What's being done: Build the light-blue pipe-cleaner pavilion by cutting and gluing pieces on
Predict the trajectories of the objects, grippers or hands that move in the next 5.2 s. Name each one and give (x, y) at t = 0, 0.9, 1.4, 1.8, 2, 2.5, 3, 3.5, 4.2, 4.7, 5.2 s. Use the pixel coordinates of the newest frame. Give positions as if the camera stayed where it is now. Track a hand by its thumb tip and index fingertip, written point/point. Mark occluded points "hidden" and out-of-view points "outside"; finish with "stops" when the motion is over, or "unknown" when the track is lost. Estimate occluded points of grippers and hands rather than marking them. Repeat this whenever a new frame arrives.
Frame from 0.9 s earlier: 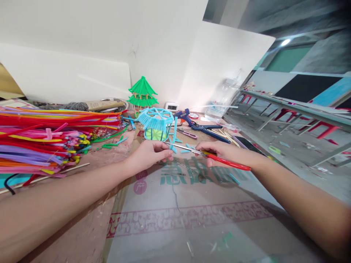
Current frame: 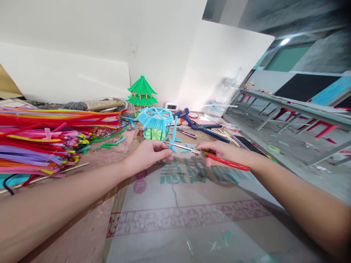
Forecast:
red and yellow handled scissors: (206, 154) (197, 159) (193, 164) stops
short light-blue pipe cleaner piece: (173, 149) (167, 141) (167, 142) (167, 141) (165, 140) (168, 143) (170, 143) (169, 143) (170, 146) stops
left hand: (175, 152)/(172, 155) (171, 144)/(166, 148) (171, 146)/(167, 149) (171, 147)/(166, 147) (170, 145)/(165, 147) (171, 148)/(168, 150) (170, 145)/(170, 140) (172, 148)/(172, 152) stops
right hand: (202, 164)/(198, 159) (199, 164)/(186, 154) (183, 151)/(180, 152) (172, 140)/(170, 140) (176, 140)/(175, 142) (170, 145)/(173, 143) (170, 141)/(175, 144) (170, 142)/(172, 147) (170, 143)/(172, 142) (170, 143)/(175, 143) (171, 143)/(175, 144)

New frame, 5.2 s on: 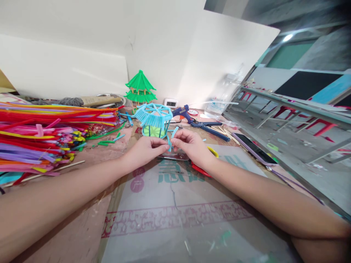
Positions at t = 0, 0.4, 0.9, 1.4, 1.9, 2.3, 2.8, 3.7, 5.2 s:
red and yellow handled scissors: (192, 164) (192, 164) (192, 164) (192, 164) (192, 164) (192, 164) (192, 164) (193, 159) (207, 146)
right hand: (169, 141)/(174, 142) (168, 141)/(173, 143) (175, 133)/(173, 139) (177, 132)/(177, 137) (168, 141)/(174, 143) (167, 143)/(174, 143) (166, 142)/(175, 144) (201, 163)/(189, 151) (206, 156)/(201, 151)

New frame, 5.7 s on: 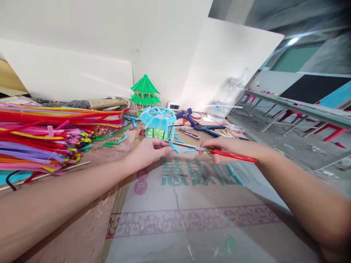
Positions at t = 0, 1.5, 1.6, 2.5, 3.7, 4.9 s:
red and yellow handled scissors: (211, 151) (200, 157) (200, 157) (215, 154) stops
long light-blue pipe cleaner: (172, 137) hidden hidden hidden (172, 145) (172, 145)
short light-blue pipe cleaner piece: (175, 149) (167, 145) (166, 144) (171, 154) (168, 146) hidden
left hand: (174, 150)/(172, 153) (172, 148)/(170, 144) (171, 147)/(168, 145) (173, 150)/(173, 151) (173, 148)/(171, 145) (173, 151)/(174, 141)
right hand: (208, 161)/(205, 159) (207, 160)/(196, 157) (205, 159)/(195, 157) (173, 134)/(173, 138) (171, 148)/(172, 147) (170, 146)/(172, 148)

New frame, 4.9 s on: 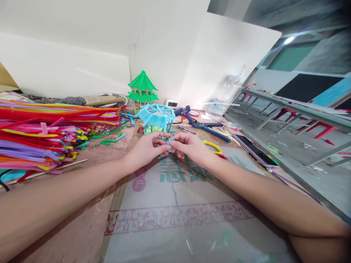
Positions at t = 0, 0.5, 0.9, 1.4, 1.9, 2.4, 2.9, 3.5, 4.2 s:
left hand: (172, 148)/(172, 138) (172, 147)/(169, 153) (172, 147)/(169, 153) (172, 148)/(169, 152) (173, 148)/(169, 153) (172, 150)/(170, 154) (174, 150)/(173, 157) stops

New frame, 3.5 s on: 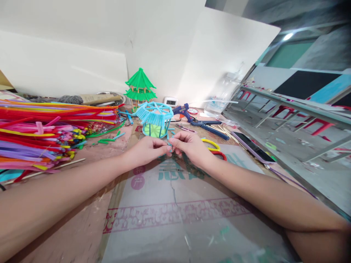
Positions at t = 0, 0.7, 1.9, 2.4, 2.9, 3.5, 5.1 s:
red and yellow handled scissors: (211, 148) (211, 148) (211, 148) (211, 148) (211, 148) (211, 148) (220, 142)
right hand: (167, 140)/(172, 145) (169, 144)/(171, 146) (168, 140)/(171, 144) (168, 140)/(172, 144) (168, 140)/(172, 144) (168, 141)/(172, 144) (217, 151)/(205, 138)

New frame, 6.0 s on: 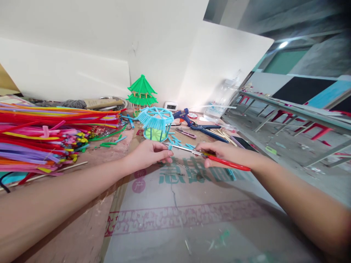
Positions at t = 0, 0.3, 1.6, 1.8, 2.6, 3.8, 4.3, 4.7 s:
left hand: (174, 153)/(172, 159) (174, 154)/(172, 159) (157, 147)/(155, 151) (137, 147)/(139, 151) (152, 139)/(148, 144) (152, 139)/(147, 143) (150, 138)/(149, 141) (150, 138)/(149, 139)
right hand: (203, 166)/(197, 158) (202, 166)/(200, 160) (216, 157)/(200, 150) (216, 152)/(202, 146) (196, 130)/(197, 133) (195, 132)/(192, 134) stops

